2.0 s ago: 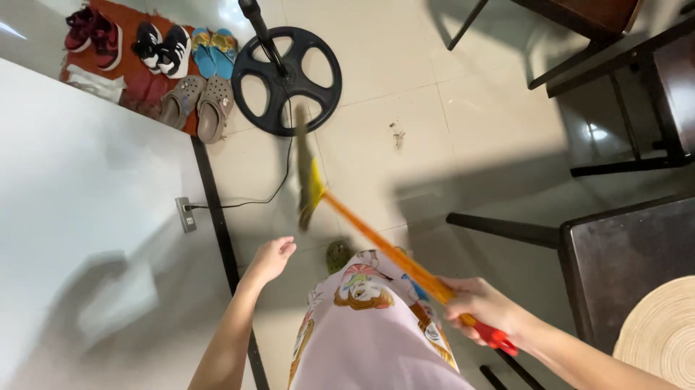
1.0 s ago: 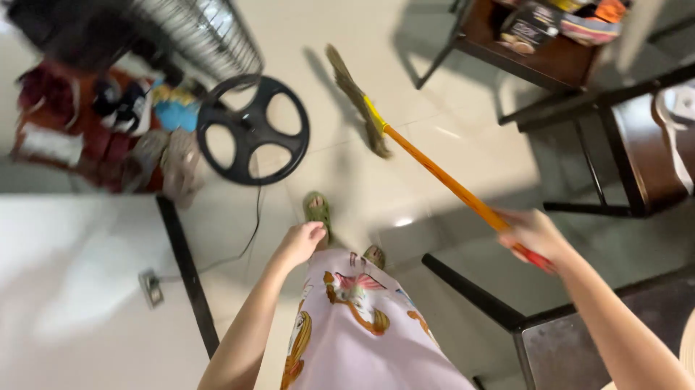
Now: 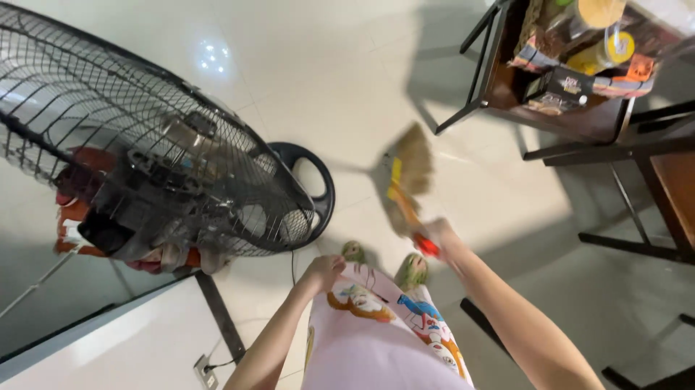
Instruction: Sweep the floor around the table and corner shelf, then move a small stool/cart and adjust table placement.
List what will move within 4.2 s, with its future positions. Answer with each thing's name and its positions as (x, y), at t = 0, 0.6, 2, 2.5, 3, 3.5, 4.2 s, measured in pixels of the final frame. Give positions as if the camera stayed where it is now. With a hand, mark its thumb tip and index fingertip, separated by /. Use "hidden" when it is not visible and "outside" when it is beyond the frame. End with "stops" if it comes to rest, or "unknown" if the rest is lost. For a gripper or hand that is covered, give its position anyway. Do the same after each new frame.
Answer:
broom with orange handle: (404, 202) (440, 57) outside outside outside outside outside
left hand: (343, 263)/(343, 263) (377, 222)/(374, 224) (322, 51)/(321, 57) (223, 9)/(222, 14) (155, 5)/(158, 15) outside outside/(3, 16)
right hand: (413, 231)/(416, 239) (525, 162)/(513, 139) outside outside outside outside outside

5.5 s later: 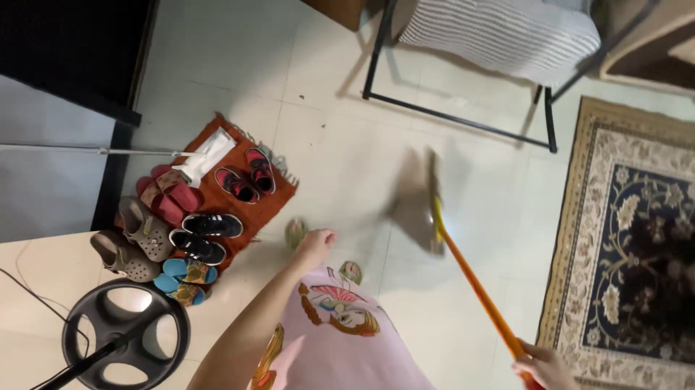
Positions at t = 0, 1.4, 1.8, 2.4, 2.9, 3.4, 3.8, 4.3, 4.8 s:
broom with orange handle: (458, 260) outside outside outside (163, 26) (198, 56) (374, 326) outside outside
left hand: (334, 237)/(335, 236) (196, 60)/(200, 65) (214, 74)/(219, 79) (217, 102)/(221, 107) (235, 133)/(240, 137) (305, 197)/(301, 197) (394, 288)/(383, 292) outside outside
right hand: (512, 362)/(509, 345) outside outside outside outside (272, 81)/(278, 82) (384, 249)/(385, 247) outside outside

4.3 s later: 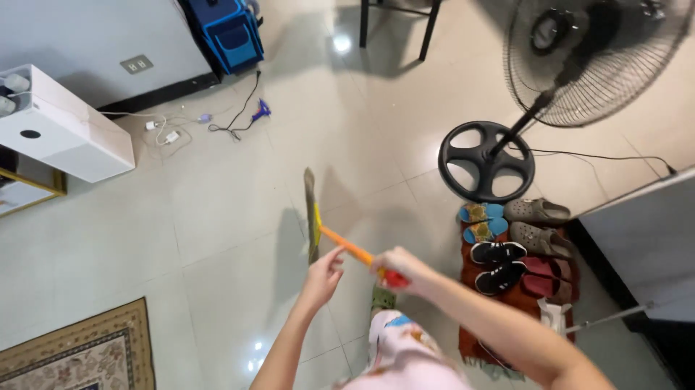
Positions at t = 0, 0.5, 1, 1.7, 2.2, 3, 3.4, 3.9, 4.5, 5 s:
broom with orange handle: (335, 238) (375, 66) outside outside outside outside outside outside outside outside
left hand: (339, 271)/(342, 246) (365, 105)/(369, 90) outside outside outside outside outside outside outside outside
right hand: (372, 270)/(374, 274) (400, 81)/(402, 83) outside outside outside outside outside (619, 0)/(618, 11) outside outside

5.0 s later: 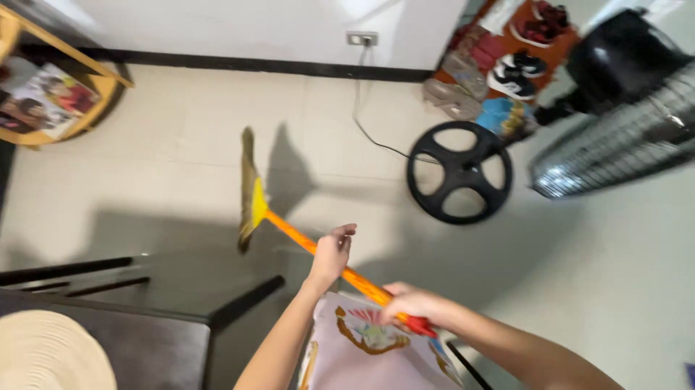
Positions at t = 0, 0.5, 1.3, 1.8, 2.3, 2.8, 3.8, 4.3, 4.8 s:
broom with orange handle: (295, 235) (215, 154) (391, 200) (503, 343) (656, 297) outside outside outside outside
left hand: (347, 238)/(352, 226) (199, 206)/(203, 199) (314, 211)/(324, 205) (428, 309)/(438, 303) (504, 281)/(512, 279) outside outside outside outside
right hand: (382, 321)/(374, 307) (241, 184)/(246, 186) (410, 260)/(414, 262) outside (639, 380)/(649, 365) outside outside outside outside

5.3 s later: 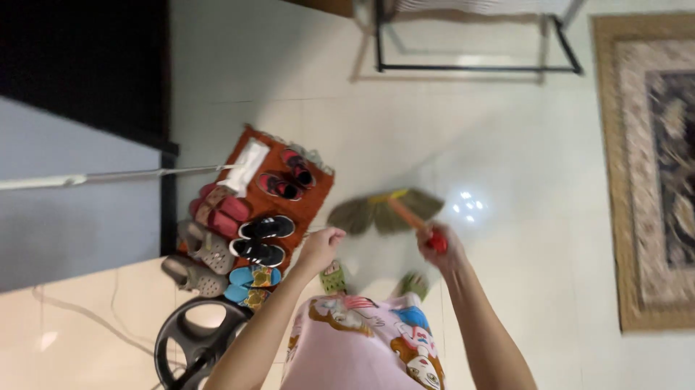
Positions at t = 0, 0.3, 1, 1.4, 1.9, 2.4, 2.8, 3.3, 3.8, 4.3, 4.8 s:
broom with orange handle: (404, 212) (380, 128) (548, 167) (420, 124) (210, 29) outside (156, 61) (126, 94) (126, 94) hidden hidden
left hand: (337, 237)/(342, 233) (351, 199)/(355, 193) (413, 137)/(418, 132) (312, 78)/(314, 77) (212, 69)/(214, 69) (206, 31)/(207, 33) (186, 36)/(185, 37) (208, 104)/(201, 108) (345, 317)/(318, 332) outside outside
right hand: (427, 225)/(426, 227) (402, 125)/(406, 130) (608, 189)/(610, 195) (411, 96)/(415, 101) outside outside (24, 13)/(41, 22) (107, 119)/(113, 124) (257, 292)/(262, 300) outside outside

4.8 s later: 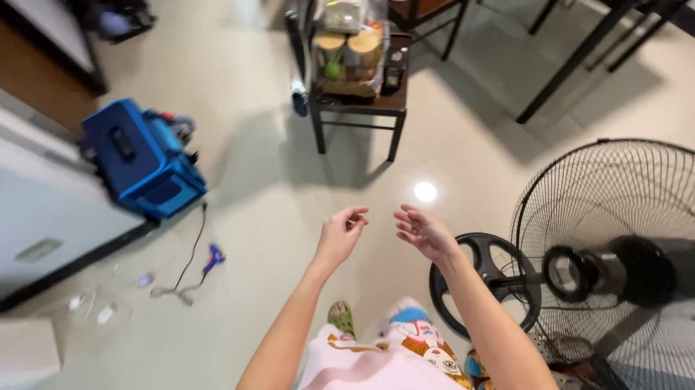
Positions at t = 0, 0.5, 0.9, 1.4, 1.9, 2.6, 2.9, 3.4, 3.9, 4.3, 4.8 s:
clear packet of black reed sticks: hidden hidden hidden hidden (434, 86) outside outside outside outside outside outside
left hand: (361, 220)/(365, 209) (382, 125)/(385, 121) (347, 124)/(342, 121) (344, 133)/(339, 134) (453, 99)/(454, 100) outside outside outside outside outside outside
right hand: (413, 212)/(404, 207) (437, 127)/(430, 130) (419, 106)/(415, 109) (402, 94)/(401, 100) (448, 84)/(442, 94) outside outside outside outside outside outside

